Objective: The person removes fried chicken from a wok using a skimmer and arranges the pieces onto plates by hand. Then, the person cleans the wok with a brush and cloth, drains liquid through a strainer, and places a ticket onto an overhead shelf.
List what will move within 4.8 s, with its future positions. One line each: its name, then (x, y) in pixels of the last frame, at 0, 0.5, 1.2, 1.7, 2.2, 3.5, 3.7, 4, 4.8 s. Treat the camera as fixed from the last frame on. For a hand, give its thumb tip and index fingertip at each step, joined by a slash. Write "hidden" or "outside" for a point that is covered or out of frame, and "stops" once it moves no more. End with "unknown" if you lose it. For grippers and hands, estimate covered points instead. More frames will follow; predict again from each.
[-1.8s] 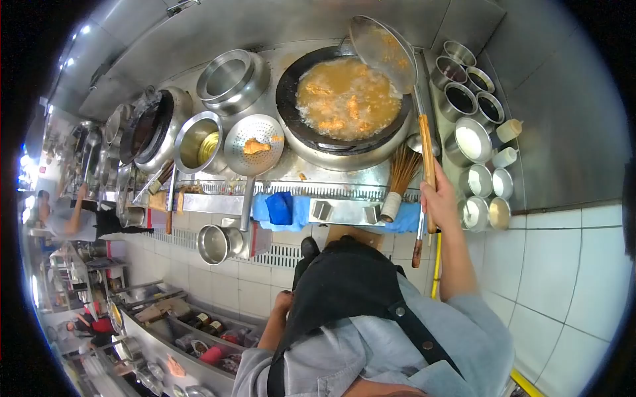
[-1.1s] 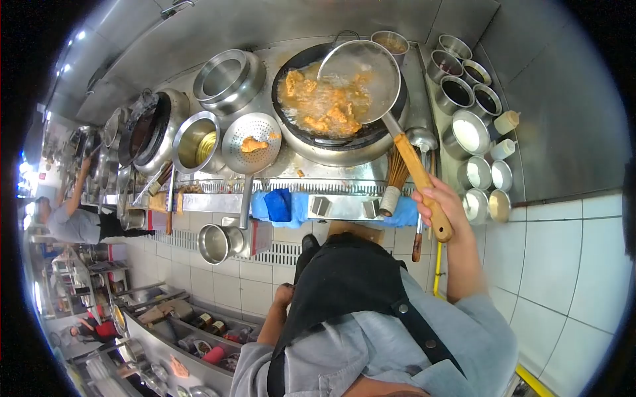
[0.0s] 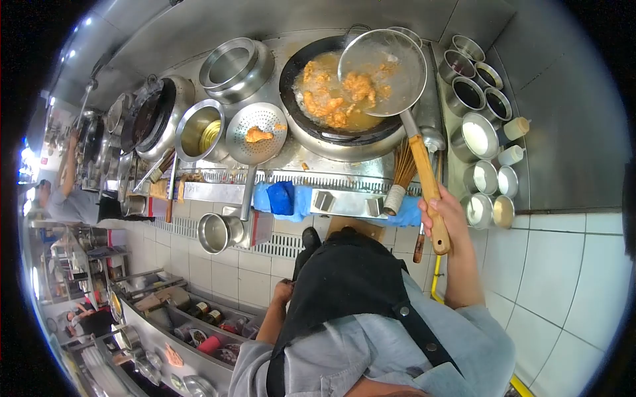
wire mesh skimmer with wooden handle: (385, 76) (362, 70) (354, 71) (378, 55) (379, 54) (316, 75) (318, 81) (317, 73) (342, 82)
perforated steel ladle: (255, 135) (255, 135) (255, 135) (255, 135) (255, 135) (255, 135) (255, 135) (255, 135) (271, 97)
left hand: (294, 283)/(293, 284) (292, 282)/(291, 283) (288, 284)/(287, 284) (287, 279)/(286, 278) (288, 280)/(287, 279) (282, 280)/(278, 278) (261, 263)/(258, 262) (236, 207)/(235, 207) (226, 178)/(226, 175)
right hand: (431, 200)/(422, 181) (401, 168)/(395, 154) (411, 190)/(399, 166) (422, 199)/(419, 168) (415, 189)/(412, 162) (383, 215)/(380, 197) (377, 220)/(376, 202) (355, 221)/(357, 205) (332, 246)/(341, 225)

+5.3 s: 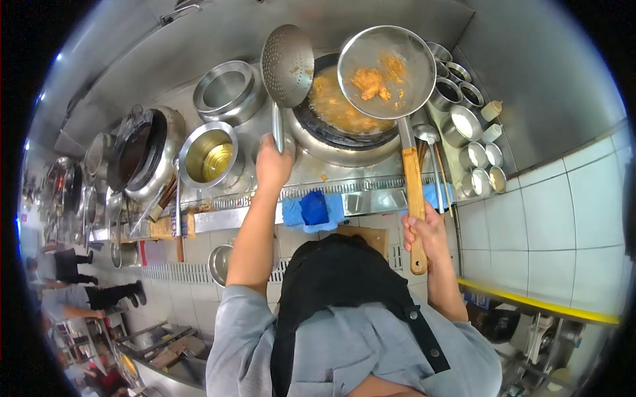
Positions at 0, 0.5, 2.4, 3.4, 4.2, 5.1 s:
wire mesh skimmer with wooden handle: (388, 76) (301, 78) (404, 84) (405, 93) (361, 89) (391, 61)
perforated steel ladle: (287, 69) (271, 136) (298, 152) (298, 152) (281, 152) (270, 159)
left hand: (282, 149)/(273, 142) (274, 211)/(273, 211) (320, 295)/(320, 298) (310, 302)/(309, 301) (288, 213)/(288, 218) (282, 227)/(281, 230)
right hand: (408, 220)/(408, 200) (376, 221)/(371, 198) (438, 182)/(432, 167) (489, 176)/(477, 157) (432, 195)/(422, 179) (421, 171)/(419, 152)

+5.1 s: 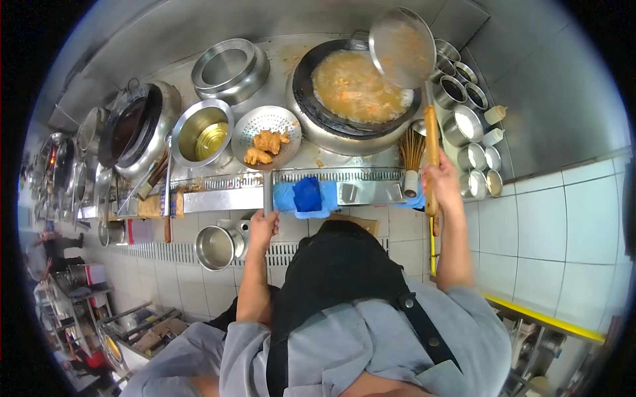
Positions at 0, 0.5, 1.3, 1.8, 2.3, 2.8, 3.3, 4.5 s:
wire mesh skimmer with wooden handle: (404, 53) (388, 78) (392, 77) (398, 75) (421, 77) (426, 69) (425, 71) (381, 84)
left hand: (275, 211)/(273, 214) (257, 216)/(272, 224) (312, 279)/(307, 278) (329, 287)/(323, 285) (331, 330)/(326, 327) (324, 311)/(319, 308) (324, 281)/(319, 278) (295, 236)/(290, 233)
right hand: (423, 166)/(422, 147) (426, 166)/(421, 158) (437, 180)/(430, 164) (434, 177)/(427, 163) (436, 162)/(433, 155) (449, 155)/(443, 146) (465, 182)/(461, 159) (433, 169)/(419, 159)

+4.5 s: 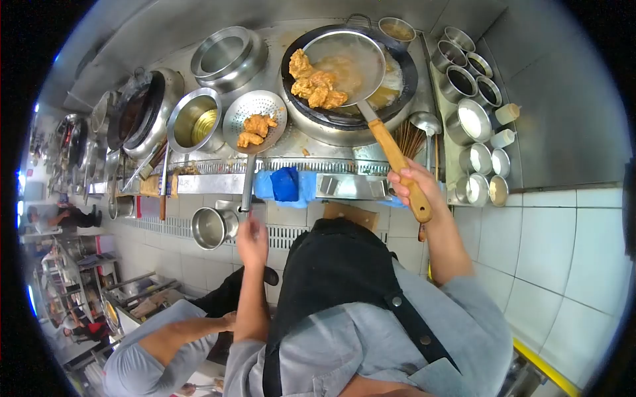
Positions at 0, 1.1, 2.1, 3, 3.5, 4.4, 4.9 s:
wire mesh skimmer with wooden handle: (345, 71) (363, 56) (401, 56) (333, 99) (332, 143) (346, 122) (352, 138)
batch of fried chicken pieces: (315, 84) (341, 70) (377, 58) (322, 105) (321, 146) (330, 123) (343, 144)
left hand: (260, 227)/(255, 223) (303, 109)/(295, 101) (350, 92)/(353, 76) (285, 334)/(278, 331) outside (291, 392)/(290, 383) outside
right hand: (403, 170)/(390, 158) (405, 162)/(394, 151) (426, 172)/(413, 158) (393, 167)/(377, 164) (375, 183)/(369, 178) (413, 194)/(398, 181) (429, 188)/(410, 184)

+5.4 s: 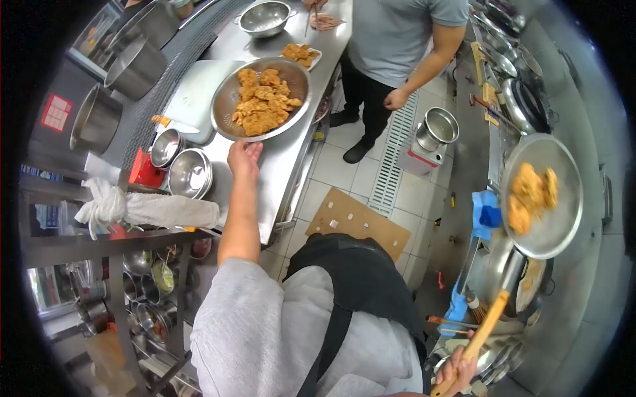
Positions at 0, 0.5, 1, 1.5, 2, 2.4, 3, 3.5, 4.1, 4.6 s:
wire mesh skimmer with wooden handle: (541, 200) (275, 80) (296, 54) (500, 168) (556, 307) (549, 292) (552, 280) (552, 291) (552, 299) (580, 249)
large steel colander bowl of fried chicken: (261, 99) (262, 107) (254, 34) stops
batch of fried chicken pieces: (532, 197) (244, 98) hidden hidden hidden hidden hidden hidden hidden hidden
left hand: (242, 141)/(243, 140) (246, 147)/(245, 148) (250, 157)/(253, 156) (346, 218)/(345, 218) (415, 213)/(413, 210) (401, 183)/(397, 181) (432, 224)/(431, 222) (445, 269)/(443, 272) (438, 251)/(435, 252) (411, 169)/(410, 169)
right hand: (462, 357)/(467, 334) (318, 229)/(321, 202) (341, 214)/(339, 188) (482, 313)/(474, 294) (512, 341)/(515, 337) (518, 313)/(518, 312) (515, 307)/(516, 305) (514, 319)/(515, 318) (522, 327)/(521, 323) (557, 269)/(559, 270)

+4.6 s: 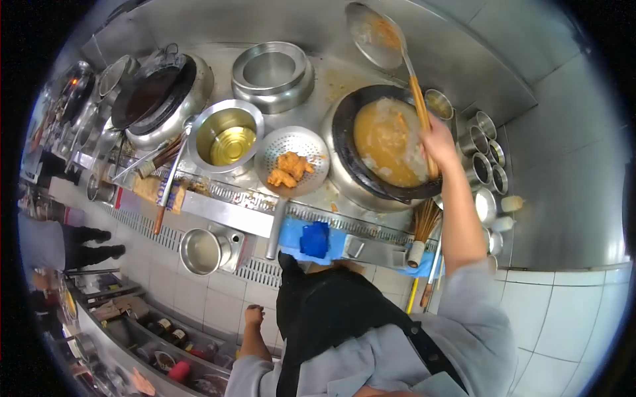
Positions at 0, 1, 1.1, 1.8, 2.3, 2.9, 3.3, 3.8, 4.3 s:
wire mesh skimmer with wooden handle: (378, 39) (436, 140) (422, 145) (434, 127) (393, 154) (218, 128) stops
left hand: (258, 306)/(258, 304) (280, 300)/(278, 298) (292, 308)/(289, 304) (278, 368)/(274, 366) (280, 375)/(279, 374) (273, 366)/(271, 363) (227, 351)/(211, 339) (279, 391)/(282, 386) unknown
right hand: (415, 131)/(415, 118) (454, 238)/(450, 227) (449, 243)/(441, 233) (427, 247)/(418, 238) (382, 252)/(378, 248) (233, 245)/(234, 242) (229, 215)/(229, 195) (285, 310)/(278, 299) (271, 338)/(266, 330)

